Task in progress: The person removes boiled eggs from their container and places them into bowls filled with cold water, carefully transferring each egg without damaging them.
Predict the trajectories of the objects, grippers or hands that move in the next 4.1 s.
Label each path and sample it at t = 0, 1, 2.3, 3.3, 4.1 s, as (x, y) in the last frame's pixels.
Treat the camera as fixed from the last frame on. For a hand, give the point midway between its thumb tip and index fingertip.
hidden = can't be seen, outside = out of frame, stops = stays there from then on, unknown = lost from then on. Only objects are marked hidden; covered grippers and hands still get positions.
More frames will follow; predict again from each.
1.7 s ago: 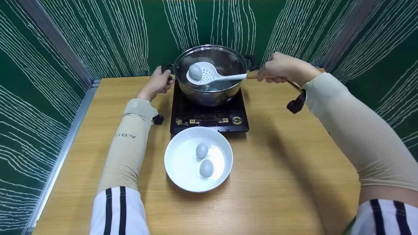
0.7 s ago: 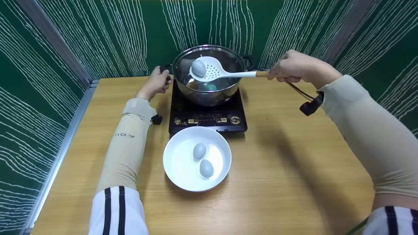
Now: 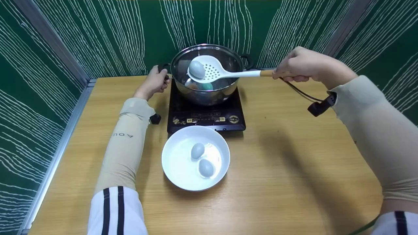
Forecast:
white slotted spoon with wooden handle: (231, 74) (231, 94) (225, 132) (222, 146) (221, 137)
white egg: (197, 70) (190, 95) (188, 143) (188, 170) (188, 169)
right hand: (282, 75) (284, 88) (274, 121) (267, 134) (267, 127)

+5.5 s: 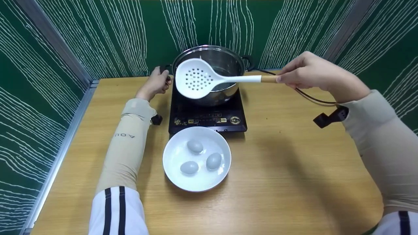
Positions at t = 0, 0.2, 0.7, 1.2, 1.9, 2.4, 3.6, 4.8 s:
white slotted spoon with wooden handle: (230, 79) (232, 72) (237, 63) (236, 65) (233, 72) (227, 81) (224, 74) (228, 74)
right hand: (283, 78) (284, 73) (283, 65) (278, 63) (273, 68) (267, 72) (259, 72) (257, 72)

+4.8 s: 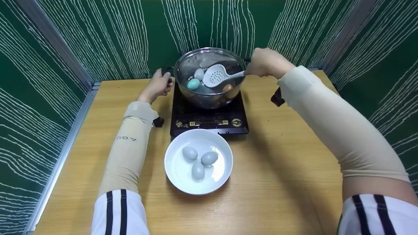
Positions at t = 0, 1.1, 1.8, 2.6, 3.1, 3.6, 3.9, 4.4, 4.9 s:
white slotted spoon with wooden handle: (230, 76) (215, 79) (216, 72) (223, 71) (226, 69) (227, 69) (228, 69) (229, 69) (231, 72)
white egg: (199, 74) (189, 77) (194, 71) (199, 70) (202, 66) (203, 67) (204, 66) (206, 66) (207, 68)
right hand: (259, 74) (248, 76) (257, 71) (266, 71) (269, 70) (271, 70) (272, 70) (276, 71) (279, 73)

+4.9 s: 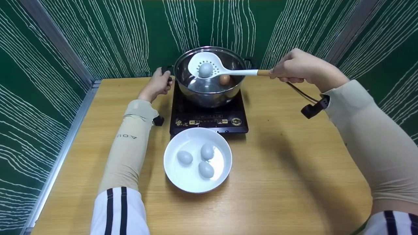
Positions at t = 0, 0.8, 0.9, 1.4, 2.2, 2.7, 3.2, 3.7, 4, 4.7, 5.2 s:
white slotted spoon with wooden handle: (231, 72) (231, 74) (231, 73) (230, 79) (228, 93) (226, 106) (226, 116) (225, 128) (225, 136) (225, 146) (224, 151)
white egg: (206, 70) (204, 72) (205, 72) (203, 79) (200, 95) (198, 109) (198, 122) (197, 138) (198, 148) (200, 164) (198, 174)
right hand: (278, 75) (282, 78) (283, 77) (282, 82) (281, 94) (279, 103) (278, 111) (276, 121) (275, 126) (274, 134) (273, 136)

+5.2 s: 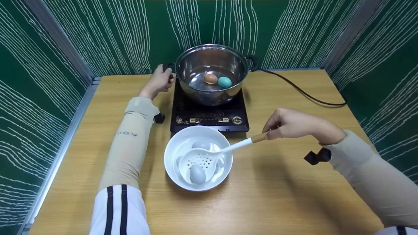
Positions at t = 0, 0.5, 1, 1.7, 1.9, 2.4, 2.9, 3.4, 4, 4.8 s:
white slotted spoon with wooden handle: (224, 150) (223, 143) (222, 129) (223, 113) (223, 112) (224, 109) (226, 102) (227, 95) (229, 81) (232, 69)
white egg: (197, 174) (197, 181) (198, 160) stops
right hand: (273, 137) (273, 132) (274, 121) (278, 112) (278, 112) (279, 111) (281, 106) (283, 100) (282, 91) (282, 81)

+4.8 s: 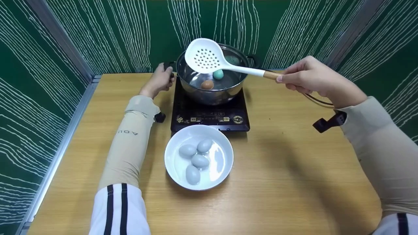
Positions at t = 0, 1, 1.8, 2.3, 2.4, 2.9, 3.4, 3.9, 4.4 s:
white slotted spoon with wooden handle: (234, 68) (243, 61) (245, 61) (246, 55) (245, 56) (243, 56) (243, 58) (240, 61) (233, 66)
right hand: (284, 80) (287, 72) (284, 68) (282, 63) (282, 63) (278, 64) (277, 66) (272, 69) (265, 73)

